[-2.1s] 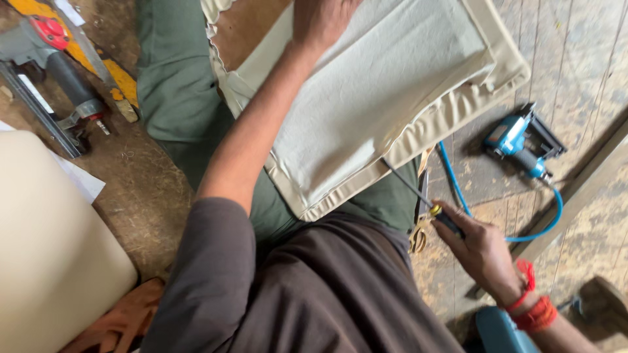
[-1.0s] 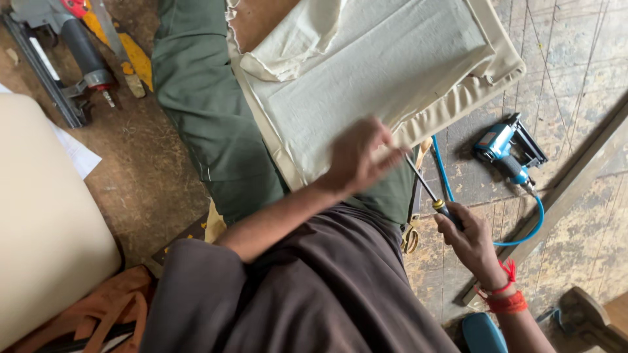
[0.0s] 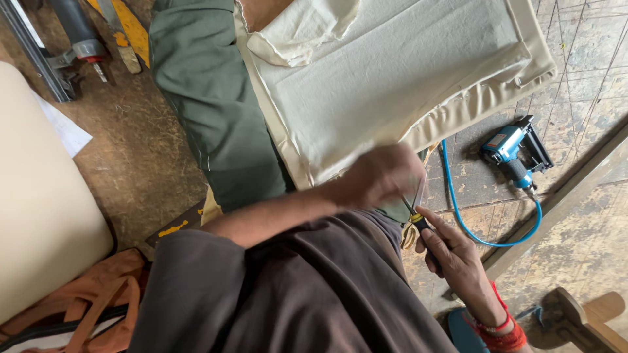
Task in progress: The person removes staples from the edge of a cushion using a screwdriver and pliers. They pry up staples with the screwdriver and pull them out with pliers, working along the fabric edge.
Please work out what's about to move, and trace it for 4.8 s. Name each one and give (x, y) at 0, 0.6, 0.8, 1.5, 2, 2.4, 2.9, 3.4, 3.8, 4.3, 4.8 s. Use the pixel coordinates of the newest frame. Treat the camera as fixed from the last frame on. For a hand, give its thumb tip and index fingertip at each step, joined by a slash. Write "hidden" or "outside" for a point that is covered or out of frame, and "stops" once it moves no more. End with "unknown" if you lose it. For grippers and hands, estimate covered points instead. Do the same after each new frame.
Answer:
black and yellow screwdriver: (415, 216) (413, 205) (411, 211) (412, 208) (409, 203) (407, 205) (413, 217) (410, 217) (405, 221) (397, 216) (396, 209)
beige cushion with white lining: (388, 61) (388, 61) (388, 61) (388, 61) (388, 61) (388, 61) (388, 61) (389, 61) (392, 60) (386, 42) (386, 42)
left hand: (418, 181)/(413, 172) (431, 219)/(417, 202) (431, 213)/(413, 203) (433, 208)/(408, 202) (431, 209)/(407, 201) (427, 212)/(405, 200) (390, 177)/(375, 167) (383, 143)/(352, 147) (367, 134)/(354, 134) (401, 241)/(419, 204) (402, 219)/(413, 198)
right hand: (426, 232)/(420, 210) (428, 228)/(419, 225) (421, 231)/(414, 225) (428, 228)/(415, 214) (413, 225)/(412, 206) (412, 220)/(411, 205) (421, 239)/(415, 212) (423, 240)/(412, 214) (417, 241)/(404, 218) (409, 230)/(400, 210) (410, 220)/(398, 215)

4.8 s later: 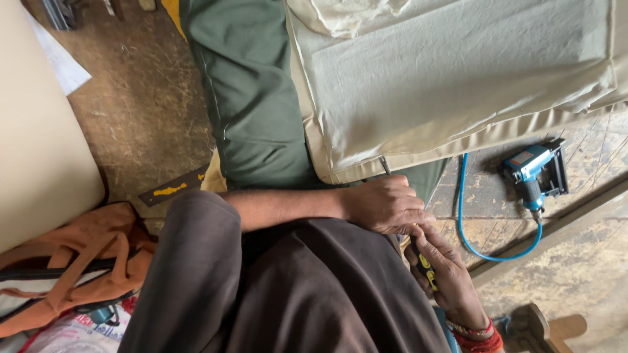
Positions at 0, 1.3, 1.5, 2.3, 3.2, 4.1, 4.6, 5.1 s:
black and yellow screwdriver: (410, 226) (407, 211) (409, 210) (412, 197) (418, 225) (489, 219) (452, 205) (533, 147)
beige cushion with white lining: (451, 54) (451, 54) (451, 54) (451, 54) (443, 40) (403, 56) (447, 55) (442, 59)
left hand: (417, 238)/(433, 220) (421, 216)/(420, 211) (426, 214)/(415, 203) (428, 205)/(422, 193) (418, 118)/(410, 107) (521, 104)/(575, 60) (432, 77)/(452, 44) unknown
right hand: (422, 240)/(409, 230) (418, 230)/(407, 224) (416, 224)/(409, 216) (414, 204)/(423, 201) (411, 244)/(407, 236) (471, 254)/(489, 228) (417, 211)/(431, 205) (465, 163)/(479, 156)

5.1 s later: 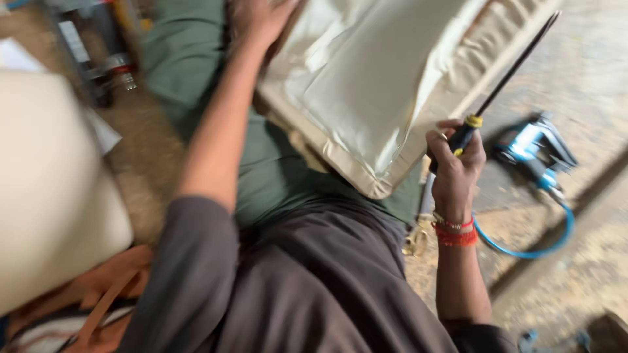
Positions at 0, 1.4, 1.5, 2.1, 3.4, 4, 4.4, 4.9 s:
black and yellow screwdriver: (483, 110) (495, 181) (495, 191) (489, 196) (460, 197) (461, 189) (476, 204) (463, 211)
beige cushion with white lining: (392, 59) (409, 41) (409, 41) (409, 41) (409, 41) (409, 41) (409, 41) (409, 46)
right hand: (431, 138)/(440, 129) (502, 218)/(503, 190) (503, 225)/(507, 197) (495, 224)/(502, 205) (473, 201)/(470, 222) (459, 197)/(461, 207) (484, 225)/(490, 214) (467, 237)/(471, 225)

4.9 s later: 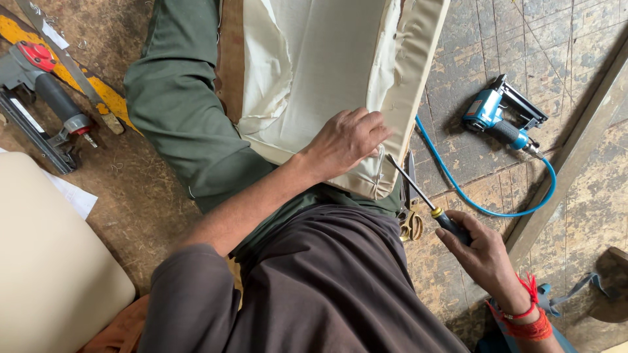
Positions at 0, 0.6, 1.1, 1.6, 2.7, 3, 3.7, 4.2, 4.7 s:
black and yellow screwdriver: (432, 207) (429, 204) (433, 209) (437, 207) (427, 203) (423, 196) stops
left hand: (375, 148)/(387, 129) (378, 168)/(367, 154) (372, 148)/(364, 141) (372, 149)/(360, 145) (352, 151)/(353, 146) (354, 152)/(354, 147) (356, 154)/(355, 148) (371, 167)/(360, 151) (364, 169)/(346, 160)
right hand: (439, 234)/(444, 218) (436, 231)/(441, 211) (448, 242)/(446, 208) (452, 236)/(442, 207) (438, 217)/(443, 211) (431, 209)/(435, 208) (431, 203)/(431, 220) (430, 217)/(442, 218) (429, 219)/(434, 210)

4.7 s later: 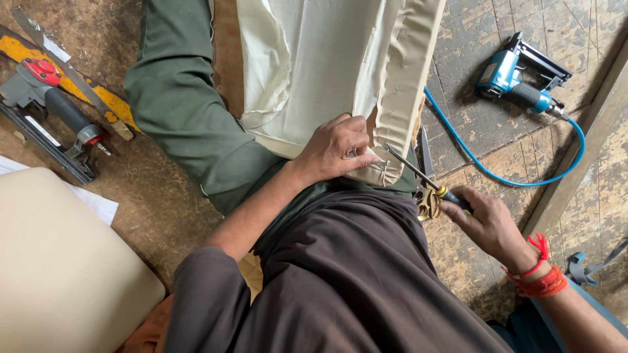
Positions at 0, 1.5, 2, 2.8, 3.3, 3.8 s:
black and yellow screwdriver: (437, 188) (437, 209) (440, 209) (440, 207) (441, 208) (431, 204)
beige cushion with white lining: (326, 49) (322, 62) (321, 62) (320, 64) stops
left hand: (374, 160)/(354, 152) (375, 158)/(369, 149) (365, 159)/(365, 152) (365, 160)/(362, 154) (366, 158)/(363, 152) (370, 150)/(368, 144)
right hand: (445, 207)/(450, 196) (449, 240)/(450, 207) (457, 243)/(452, 209) (456, 239)/(451, 205) (455, 241)/(447, 207) (437, 228)/(439, 195)

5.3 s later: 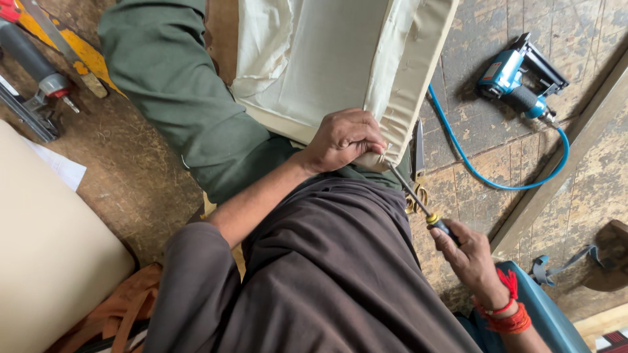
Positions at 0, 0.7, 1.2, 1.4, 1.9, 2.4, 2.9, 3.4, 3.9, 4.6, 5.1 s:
black and yellow screwdriver: (428, 215) (414, 222) (412, 221) (410, 222) (409, 223) (405, 216) (400, 205) (400, 196) (398, 198) (405, 210) (409, 180)
beige cushion with white lining: (328, 39) (329, 38) (356, 29) (356, 29) (356, 29) (356, 29) (356, 29) (347, 18) (350, 21) (338, 44) (327, 43)
left hand: (383, 151)/(380, 147) (377, 153)/(370, 144) (383, 166)/(374, 167) (394, 180)/(388, 193) (396, 174)/(400, 187) (401, 167)/(406, 181) (401, 159)/(407, 174) (396, 159)/(404, 174) (396, 155)/(403, 172) (394, 159)/(403, 179) (392, 156)/(408, 166)
right hand: (434, 232)/(433, 227) (423, 239)/(409, 239) (418, 243)/(403, 246) (416, 240)/(401, 244) (418, 239)/(396, 241) (414, 230)/(391, 228) (400, 218)/(384, 216) (396, 207)/(395, 215) (393, 210)/(387, 215) (396, 244)/(387, 228) (402, 192)/(413, 180)

